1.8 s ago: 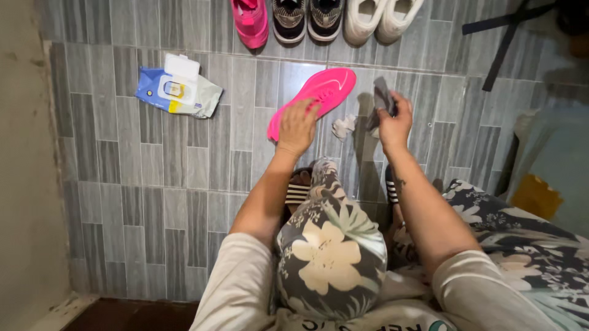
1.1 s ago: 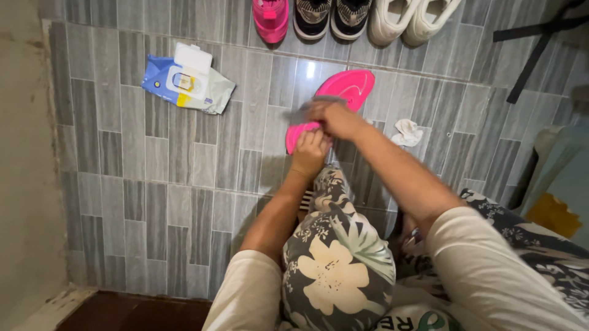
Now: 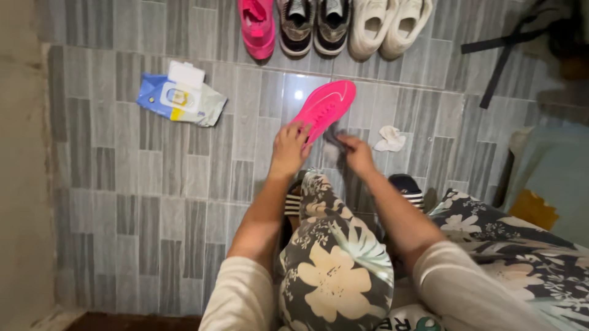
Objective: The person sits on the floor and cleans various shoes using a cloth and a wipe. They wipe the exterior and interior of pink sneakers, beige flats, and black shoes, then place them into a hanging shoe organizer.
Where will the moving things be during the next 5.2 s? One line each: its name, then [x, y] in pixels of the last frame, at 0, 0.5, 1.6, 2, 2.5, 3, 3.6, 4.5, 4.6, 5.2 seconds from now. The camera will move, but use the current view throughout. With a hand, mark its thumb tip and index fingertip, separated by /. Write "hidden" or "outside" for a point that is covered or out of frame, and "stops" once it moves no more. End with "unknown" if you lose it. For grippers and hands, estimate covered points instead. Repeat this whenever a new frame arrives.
pink sneaker: [322, 110] [325, 121] [267, 64] outside outside outside stops
gray cloth: [333, 137] [363, 135] [263, 278] stops
crumpled white wipe: [390, 139] [390, 139] [390, 139] [390, 139] [390, 139] [390, 139] [278, 97] hidden hidden hidden
left hand: [308, 147]/[308, 126] [310, 156]/[292, 131] [229, 113]/[208, 88] outside outside [307, 127]/[311, 110] [260, 146]/[247, 133] outside outside outside
right hand: [352, 151]/[340, 137] [373, 151]/[369, 137] [338, 35]/outside [251, 16]/[257, 20] [277, 55]/[278, 55] [364, 95]/[387, 72] [284, 105]/[287, 89] outside outside outside

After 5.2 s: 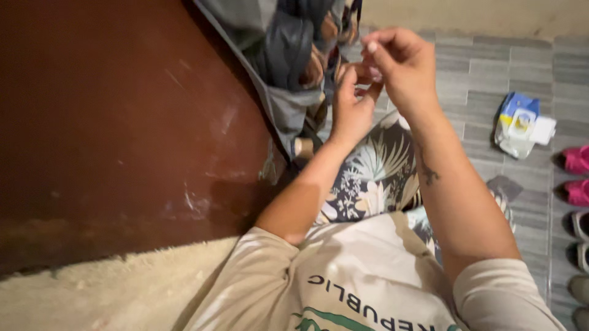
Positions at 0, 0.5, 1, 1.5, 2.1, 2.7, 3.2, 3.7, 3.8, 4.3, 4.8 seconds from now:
beige flat with bow: [303, 147] [303, 147] [303, 147] [303, 147] hidden hidden hidden [530, 66] outside [570, 178] [551, 225]
beige flat with bow: hidden hidden hidden [381, 56] [404, 65] [395, 77] [421, 82] outside outside outside [577, 249]
left hand: [381, 82]/[376, 70] [374, 137]/[374, 135] [364, 130]/[354, 120] [365, 121]/[369, 113] [328, 126]/[327, 112] [376, 89]/[376, 91] [400, 60]/[401, 56] [540, 53]/[565, 27] outside [543, 171]/[544, 158] [530, 223]/[532, 210]
right hand: [371, 44]/[368, 42] [356, 56]/[352, 49] [340, 76]/[343, 67] [426, 50]/[426, 53] [431, 51]/[436, 55] [408, 62]/[415, 64] [441, 63]/[448, 67] outside outside [555, 212]/[562, 207] [508, 252]/[516, 246]

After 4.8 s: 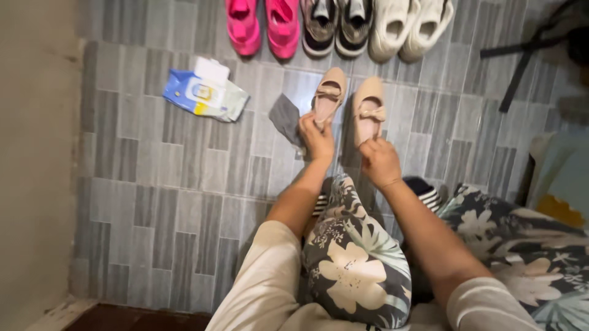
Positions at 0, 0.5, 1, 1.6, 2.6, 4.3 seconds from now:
gray cloth: [285, 118] [285, 118] [269, 101] [246, 127] stops
crumpled white wipe: hidden [318, 109] [318, 109] [318, 109] [366, 120] outside
crumpled soiled wipe: hidden hidden [288, 104] [271, 116] stops
beige flat with bow: [328, 96] [342, 98] [342, 98] [342, 98] [336, 99] outside
beige flat with bow: [369, 110] [390, 122] [380, 126] stops
left hand: [329, 119]/[315, 116] [311, 141]/[303, 120] [280, 115]/[277, 106] [311, 120]/[312, 106] [340, 101]/[341, 103] [571, 131]/[565, 144]
right hand: [368, 158]/[361, 151] [363, 159]/[357, 151] [336, 153]/[332, 150] [329, 154]/[329, 151] [366, 123]/[372, 122] outside

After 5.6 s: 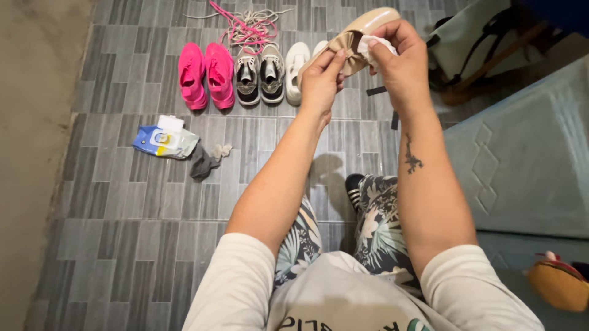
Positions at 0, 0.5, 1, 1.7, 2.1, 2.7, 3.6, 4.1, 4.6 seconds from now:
crumpled white wipe: [374, 48] hidden hidden [362, 48] [369, 48] [364, 55] [399, 31] [345, 58] [333, 49]
beige flat with bow: [352, 46] [293, 74] [282, 72] [325, 58] [331, 52] [332, 56] [360, 67] [349, 44] [342, 28]
left hand: [342, 52]/[348, 56] [348, 60]/[345, 67] [337, 69]/[335, 69] [337, 55]/[340, 47] [350, 61]/[348, 48] [351, 67]/[350, 49] [357, 58]/[362, 53] [326, 48]/[335, 39] [323, 41]/[328, 31]

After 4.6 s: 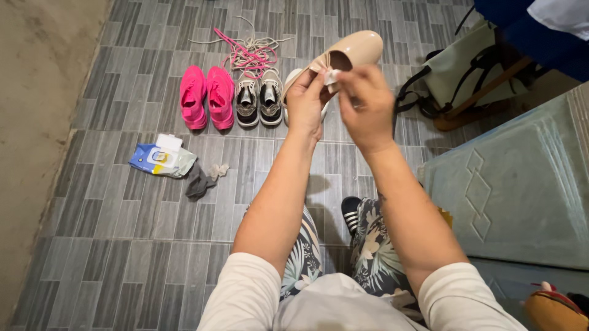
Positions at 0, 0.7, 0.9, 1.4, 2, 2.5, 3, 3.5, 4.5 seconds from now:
crumpled white wipe: [332, 77] [344, 83] [347, 84] [339, 78] [333, 79] [343, 77] [353, 74] [364, 71] [375, 64]
beige flat with bow: [339, 61] [323, 62] [329, 63] [328, 69] [325, 67] [327, 68] [325, 68] [341, 72] [340, 86]
left hand: [321, 70]/[326, 62] [321, 72]/[322, 66] [312, 74]/[317, 68] [323, 76]/[325, 67] [321, 73]/[325, 63] [309, 72]/[316, 63] [312, 72]/[318, 63] [324, 80]/[332, 70] [350, 114]/[358, 111]
right hand: [342, 87]/[340, 75] [337, 102]/[329, 96] [360, 92]/[351, 82] [348, 88]/[342, 76] [343, 94]/[333, 81] [367, 96]/[347, 76] [358, 91]/[344, 81] [371, 70]/[369, 56] [369, 63]/[374, 58]

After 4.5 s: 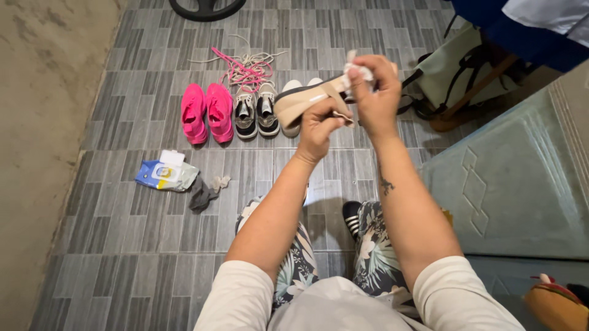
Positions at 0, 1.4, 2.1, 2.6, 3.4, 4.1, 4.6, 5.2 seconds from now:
crumpled white wipe: [356, 73] [310, 91] [359, 89] [322, 91] [335, 76] [382, 45] [396, 42] [387, 26]
beige flat with bow: [327, 96] [286, 63] [337, 54] [311, 54] [337, 69] [347, 92] [351, 94] [329, 72]
left hand: [339, 121]/[346, 117] [300, 82]/[296, 82] [335, 115]/[301, 56] [318, 98]/[285, 63] [318, 106]/[312, 82] [322, 118]/[325, 97] [319, 117]/[328, 97] [304, 101]/[311, 90]
right hand: [351, 72]/[355, 67] [309, 104]/[316, 80] [350, 87]/[360, 80] [323, 94]/[325, 83] [342, 83]/[343, 81] [378, 49]/[382, 51] [398, 46]/[396, 44] [386, 25]/[392, 20]

